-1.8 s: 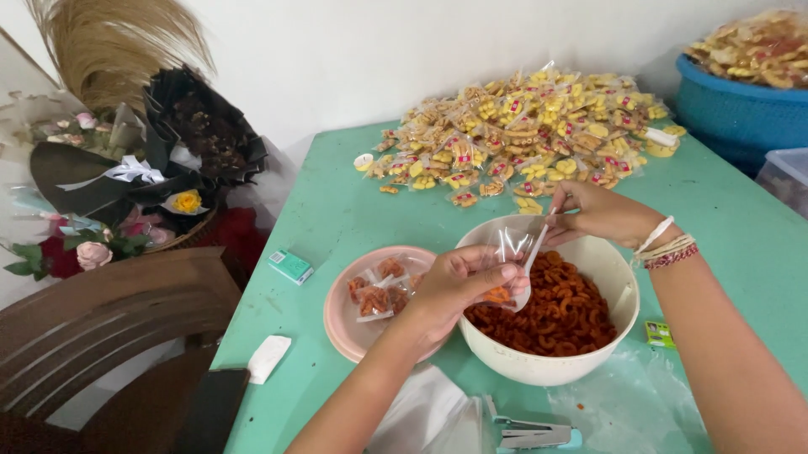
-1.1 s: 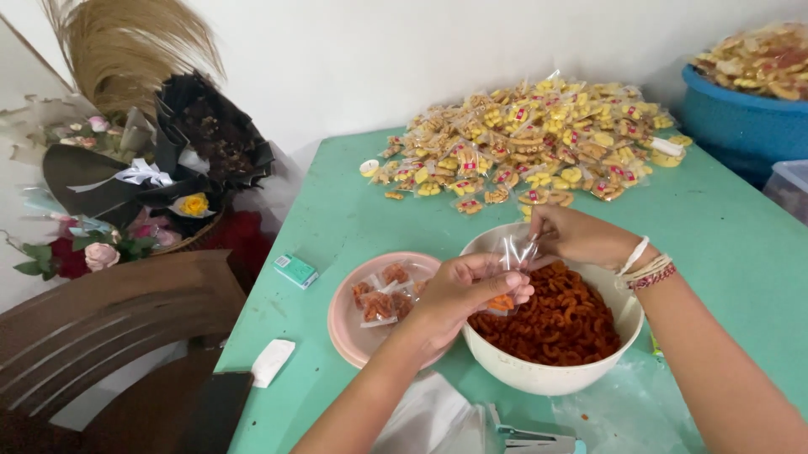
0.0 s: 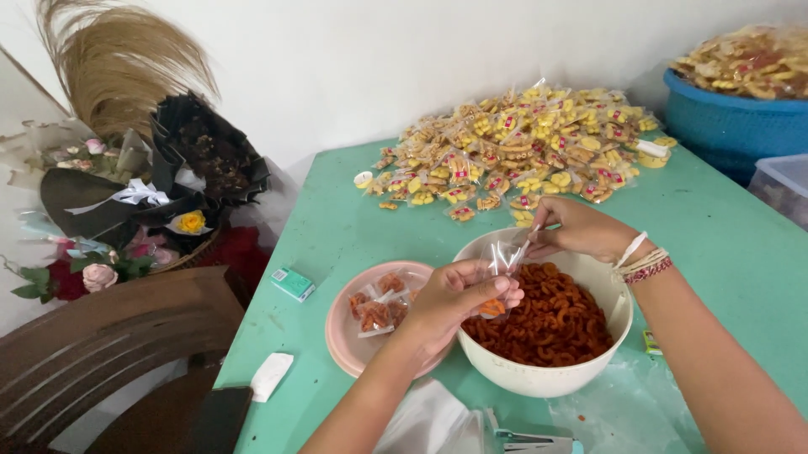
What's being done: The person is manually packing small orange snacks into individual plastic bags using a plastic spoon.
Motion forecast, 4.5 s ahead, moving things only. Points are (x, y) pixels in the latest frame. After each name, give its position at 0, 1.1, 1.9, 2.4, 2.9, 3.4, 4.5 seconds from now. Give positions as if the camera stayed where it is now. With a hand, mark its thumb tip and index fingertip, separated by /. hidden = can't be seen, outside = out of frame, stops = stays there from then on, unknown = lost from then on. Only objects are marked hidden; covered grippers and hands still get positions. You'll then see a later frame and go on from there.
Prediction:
white plastic spoon: (524, 248) (543, 200) (549, 200) (551, 186) (532, 230) (519, 244) (521, 249)
right hand: (532, 234)/(533, 229) (594, 164)/(606, 164) (608, 159)/(624, 155) (619, 152)/(638, 146) (556, 197)/(568, 198) (531, 228)/(531, 225) (530, 236)/(528, 228)

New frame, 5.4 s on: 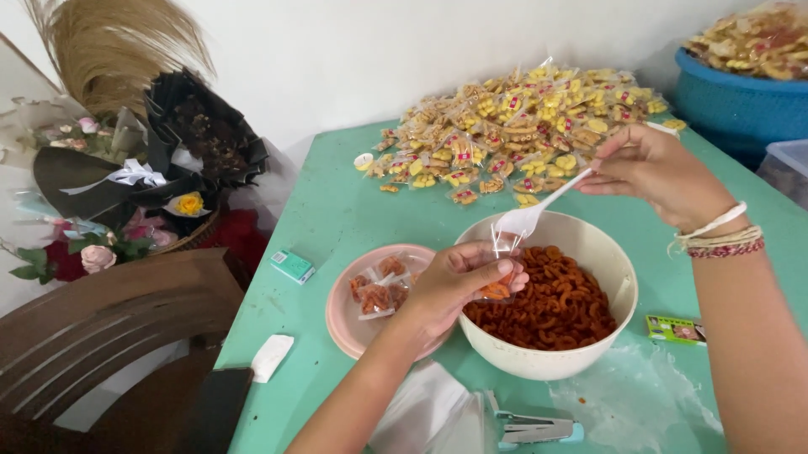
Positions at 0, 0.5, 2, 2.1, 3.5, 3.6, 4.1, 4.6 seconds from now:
white plastic spoon: (548, 201) (558, 179) (557, 184) (557, 193) (530, 226) (530, 228) (535, 230) (529, 232)
left hand: (514, 264)/(522, 258) (508, 262)/(520, 261) (501, 260)/(518, 247) (510, 266)/(522, 256) (501, 250)/(510, 244) (498, 248)/(509, 243) (489, 240)/(505, 244) (516, 247)/(497, 268)
right hand: (597, 162)/(601, 162) (616, 138)/(632, 137) (605, 138)/(613, 140) (596, 150)/(600, 149) (557, 203)/(548, 196) (558, 204)/(548, 197) (558, 204)/(550, 200) (547, 210)/(542, 208)

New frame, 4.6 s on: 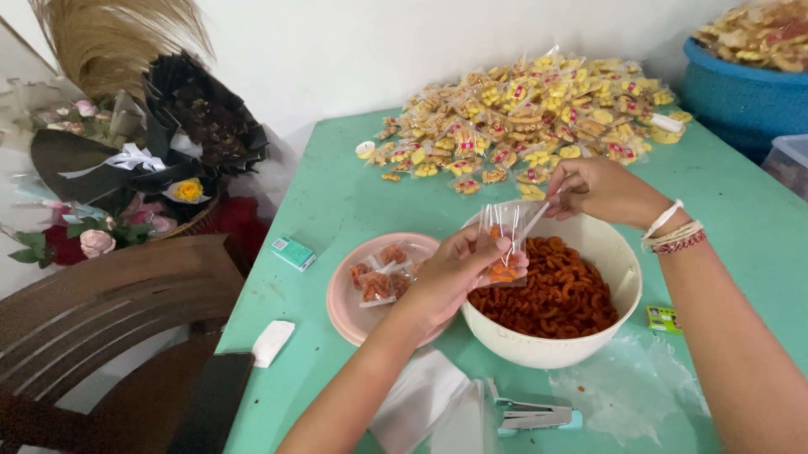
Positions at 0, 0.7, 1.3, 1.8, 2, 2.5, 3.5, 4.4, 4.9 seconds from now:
white plastic spoon: (533, 222) (540, 230) (531, 219) (558, 211) (576, 211) (536, 218) (538, 225) (532, 218) (531, 216)
left hand: (523, 235)/(502, 256) (522, 241)/(524, 237) (524, 243)/(521, 241) (512, 243)/(518, 239) (512, 242)/(513, 246) (519, 241)/(518, 236) (523, 243)/(518, 244) stops
right hand: (552, 200)/(547, 198) (558, 208)/(551, 202) (549, 205)/(541, 199) (590, 181)/(588, 188) (598, 180)/(594, 196) (544, 199)/(527, 206) (554, 191)/(536, 203) (548, 192)/(533, 196) (538, 201)/(533, 198)

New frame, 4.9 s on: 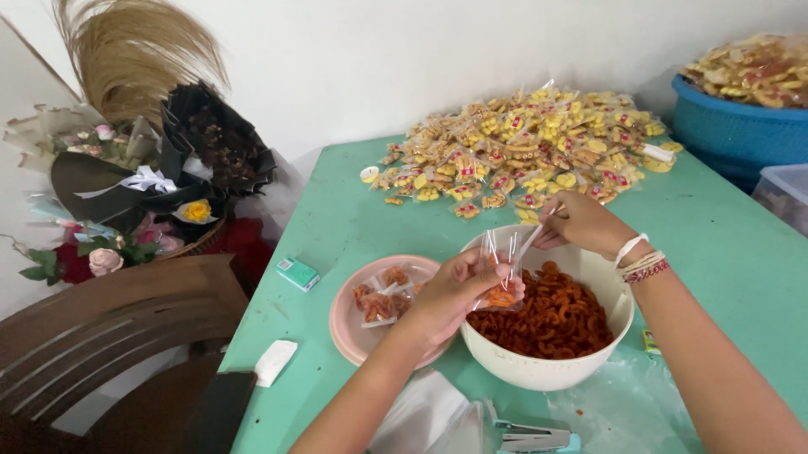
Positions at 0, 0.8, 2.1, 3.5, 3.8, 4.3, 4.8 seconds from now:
white plastic spoon: (530, 241) (549, 219) (558, 189) (560, 217) (537, 236) (534, 241) (544, 235)
left hand: (527, 262)/(512, 270) (506, 266)/(515, 262) (508, 267)/(519, 267) (503, 264)/(520, 247) (509, 268)/(519, 262) (502, 262)/(511, 265) (511, 273)/(514, 270)
right hand: (536, 226)/(531, 223) (581, 188)/(581, 189) (613, 155)/(621, 156) (587, 185)/(575, 182) (557, 212)/(544, 218) (560, 218)/(546, 223) (571, 208)/(558, 212)

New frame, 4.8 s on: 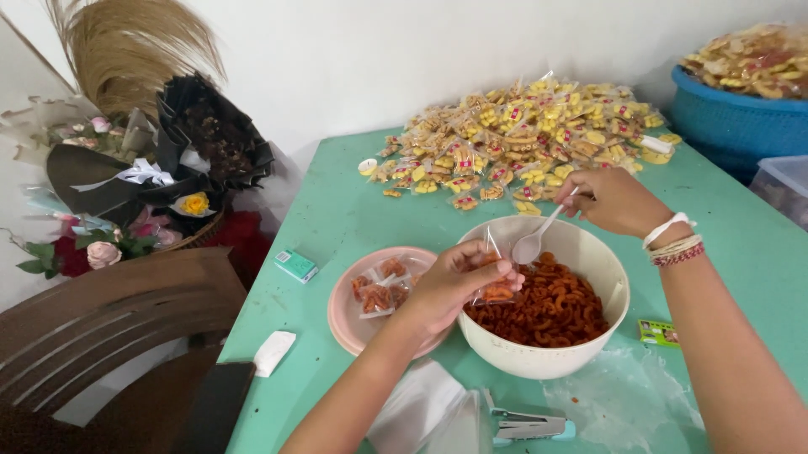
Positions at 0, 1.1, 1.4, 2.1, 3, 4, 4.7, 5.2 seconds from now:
small clear plastic snack bag: (492, 269) (497, 268) (499, 266) (498, 273) (503, 265) (505, 266) (505, 271) (508, 278)
white plastic spoon: (544, 227) (530, 232) (532, 230) (543, 230) (566, 182) (556, 192) (551, 245) (569, 261)
right hand: (571, 200)/(558, 204) (548, 219)/(534, 221) (551, 217)/(545, 211) (566, 205)/(565, 196) (622, 147)/(643, 150) (622, 163)/(639, 162) (571, 215)/(573, 222) (514, 254)/(512, 257)

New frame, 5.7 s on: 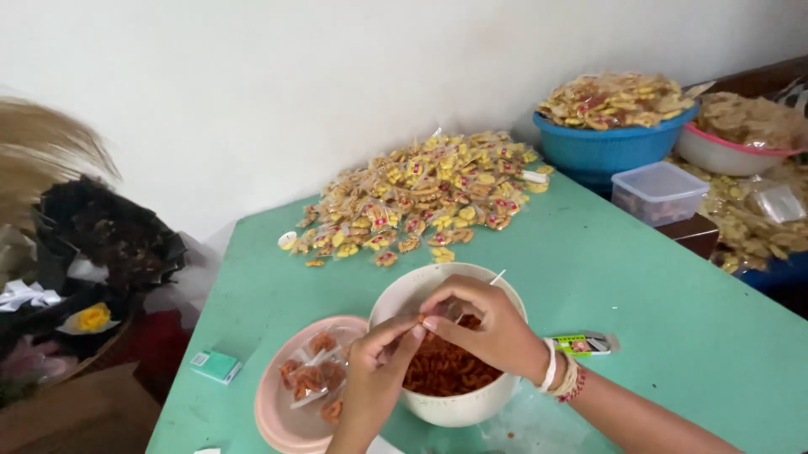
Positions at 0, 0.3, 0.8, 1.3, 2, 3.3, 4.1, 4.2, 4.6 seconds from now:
small clear plastic snack bag: (422, 328) (430, 347) (434, 347) (439, 352) (441, 358) (449, 357) stops
left hand: (420, 329)/(430, 317) (434, 342)/(442, 330) (436, 345)/(438, 337) (430, 344)/(437, 342) (430, 344)/(433, 325) (426, 344)/(435, 335) (424, 340)/(434, 318) (424, 337)/(425, 309) (426, 336)/(433, 321)
right hand: (426, 318)/(419, 311) (441, 333)/(435, 334) (440, 332)/(435, 332) (441, 341)/(439, 317) (447, 342)/(449, 341) (461, 330)/(451, 319) stops

